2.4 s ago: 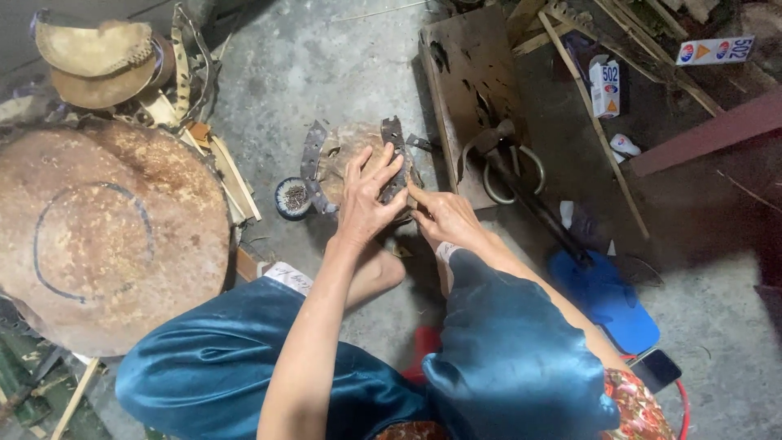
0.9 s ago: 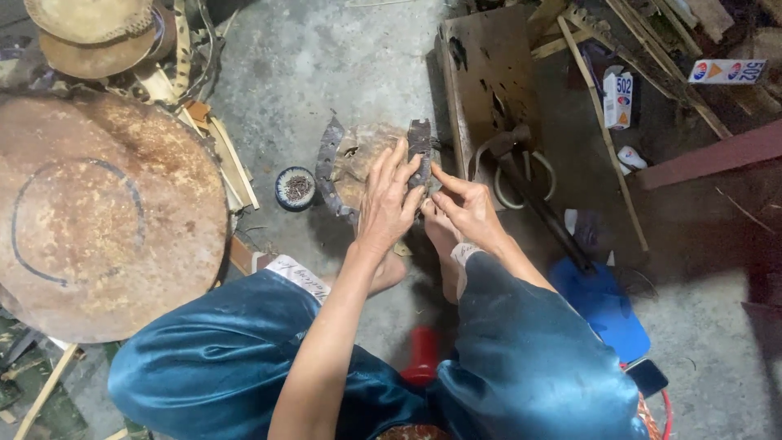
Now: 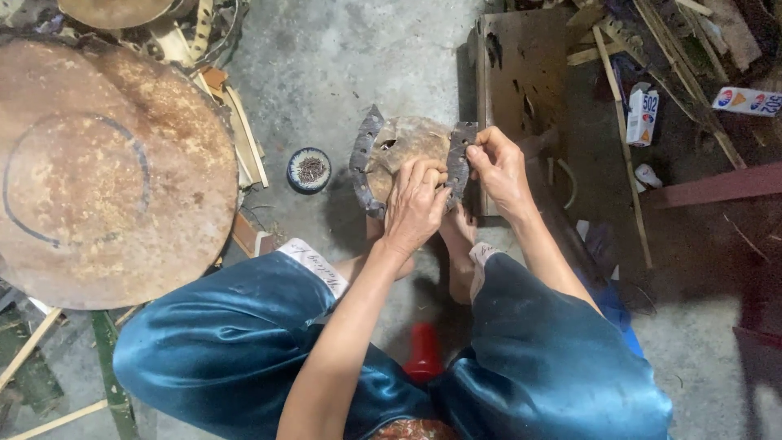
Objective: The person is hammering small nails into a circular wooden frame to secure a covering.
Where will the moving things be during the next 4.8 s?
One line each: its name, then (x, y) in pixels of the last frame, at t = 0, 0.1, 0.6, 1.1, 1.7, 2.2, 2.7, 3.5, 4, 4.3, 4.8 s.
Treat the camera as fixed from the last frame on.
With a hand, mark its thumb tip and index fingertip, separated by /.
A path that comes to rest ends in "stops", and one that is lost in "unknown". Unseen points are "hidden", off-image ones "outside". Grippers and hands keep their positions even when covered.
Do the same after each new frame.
small white glue bottle with nozzle: (648, 176) (648, 176) (648, 176) (648, 176) (648, 176) (648, 176) (648, 176) (648, 176) (648, 176) (637, 177) (632, 188)
left hand: (452, 188)/(444, 183) (451, 190)/(443, 183) (452, 192)/(460, 165) (451, 195)/(458, 166) (453, 193)/(455, 166) (450, 197)/(457, 170) (455, 195)/(456, 169) (456, 183)/(460, 173) (464, 186)/(462, 182) stops
right hand: (468, 148)/(468, 151) (467, 149)/(468, 150) (480, 159)/(482, 157) (487, 176)/(489, 166) (461, 177)/(462, 172) (472, 180)/(469, 179) (470, 175)/(471, 174) (462, 182)/(461, 175) (669, 162)/(676, 160) (639, 194)/(639, 193) (632, 190)/(642, 180)

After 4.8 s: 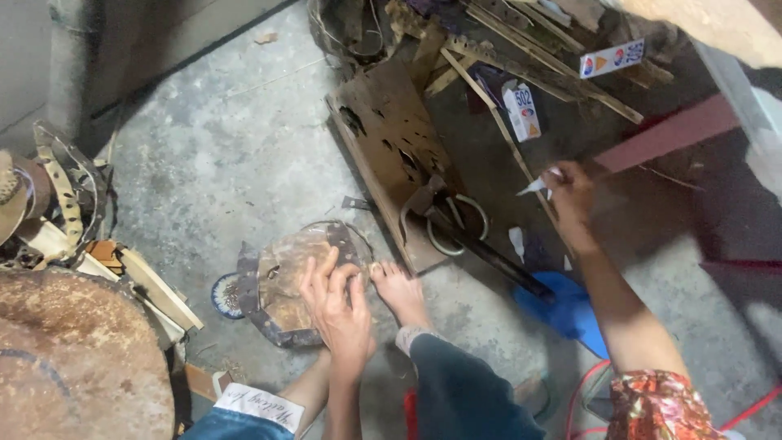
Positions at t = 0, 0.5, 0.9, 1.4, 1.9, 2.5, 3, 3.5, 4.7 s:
small round wooden drum with hide covering: (302, 281) (305, 290) (310, 295) (304, 296) (305, 295) (307, 293) (299, 290) stops
small white glue bottle with nozzle: (544, 182) (544, 222) stops
right hand: (548, 179)/(552, 167) (530, 224)/(552, 217) (575, 228)/(586, 221) (373, 279)/(375, 270) (377, 270)/(383, 272) (377, 269)/(381, 270) (355, 286)/(352, 275) (360, 266)/(362, 268) (384, 240)/(385, 243)

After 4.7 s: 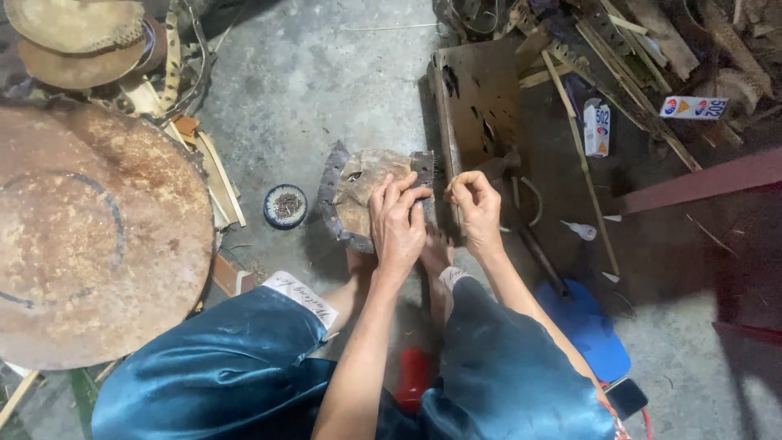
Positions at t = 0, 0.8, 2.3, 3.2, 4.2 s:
left hand: (421, 205)/(429, 193) (412, 201)/(429, 189) (416, 202)/(418, 173) (435, 218)/(436, 178) (430, 210)/(434, 184)
right hand: (455, 182)/(454, 186) (443, 198)/(444, 204) (473, 205)/(470, 209) (474, 202)/(471, 204) (461, 201)/(457, 203)

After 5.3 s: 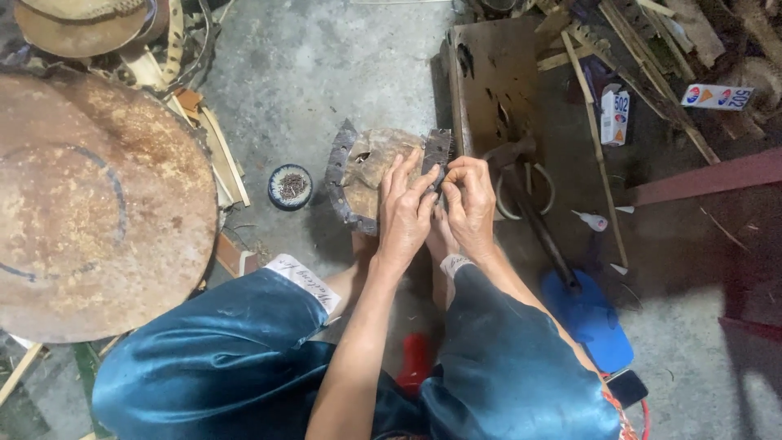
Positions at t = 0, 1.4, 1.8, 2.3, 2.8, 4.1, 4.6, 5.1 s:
claw hammer with dark handle: (530, 210) (528, 201) (533, 194) (493, 206) (489, 206) (500, 233) (472, 218) (491, 213)
left hand: (436, 195)/(438, 168) (437, 192)/(433, 188) (435, 190)/(432, 187) (434, 191)/(430, 186) (433, 194)/(430, 191) stops
right hand: (442, 178)/(444, 182) (499, 184)/(520, 165) (525, 190)/(539, 180) (464, 214)/(468, 187) (469, 216)/(485, 184) (456, 226)/(467, 193) (459, 222)/(462, 196) (466, 214)/(468, 204)

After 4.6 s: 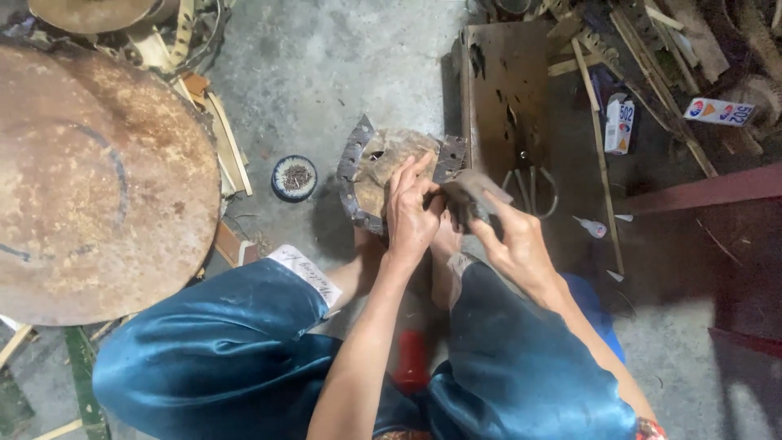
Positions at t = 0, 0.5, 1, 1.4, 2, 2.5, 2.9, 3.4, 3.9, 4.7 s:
claw hammer with dark handle: (486, 218) (506, 214) (507, 224) (521, 224) (490, 217) (501, 220) (510, 218) (523, 230) (504, 226) (480, 221)
right hand: (473, 221)/(477, 195) (481, 213)/(483, 203) (476, 217)/(488, 177) (496, 224)/(500, 213) (476, 225)/(483, 200) (478, 224)/(482, 202) (481, 220)/(484, 202) (495, 232)/(493, 224) (481, 229)/(485, 217) (469, 226)/(474, 205)

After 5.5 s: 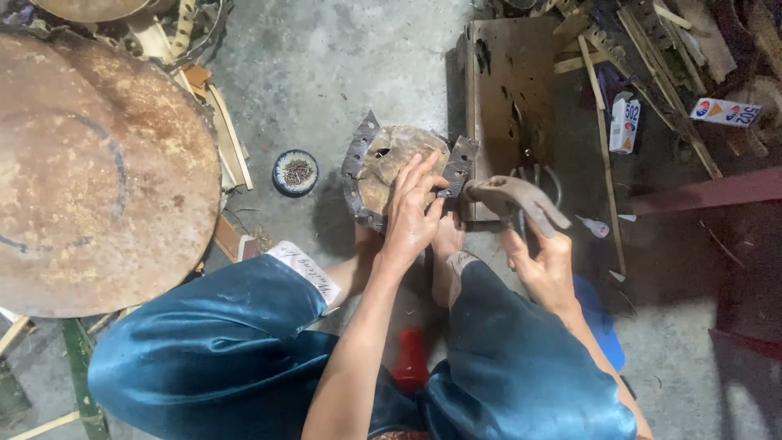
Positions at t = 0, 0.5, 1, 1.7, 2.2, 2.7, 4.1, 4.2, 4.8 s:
claw hammer with dark handle: (524, 225) (524, 234) (483, 217) (551, 197) (553, 211) stops
left hand: (442, 202)/(447, 185) (442, 201)/(444, 184) (441, 201)/(444, 183) (461, 204)/(445, 159) (463, 202)/(446, 163) (455, 211)/(447, 165) (348, 142)/(352, 117) (348, 142)/(347, 118) (352, 150)/(359, 131)
right hand: (505, 228)/(502, 237) (487, 229)/(493, 224) (475, 229)/(481, 209) (539, 188)/(563, 162) (544, 185)/(563, 158) (459, 191)/(456, 186) (447, 170)/(450, 167) (449, 173)/(459, 157) (499, 216)/(500, 198)

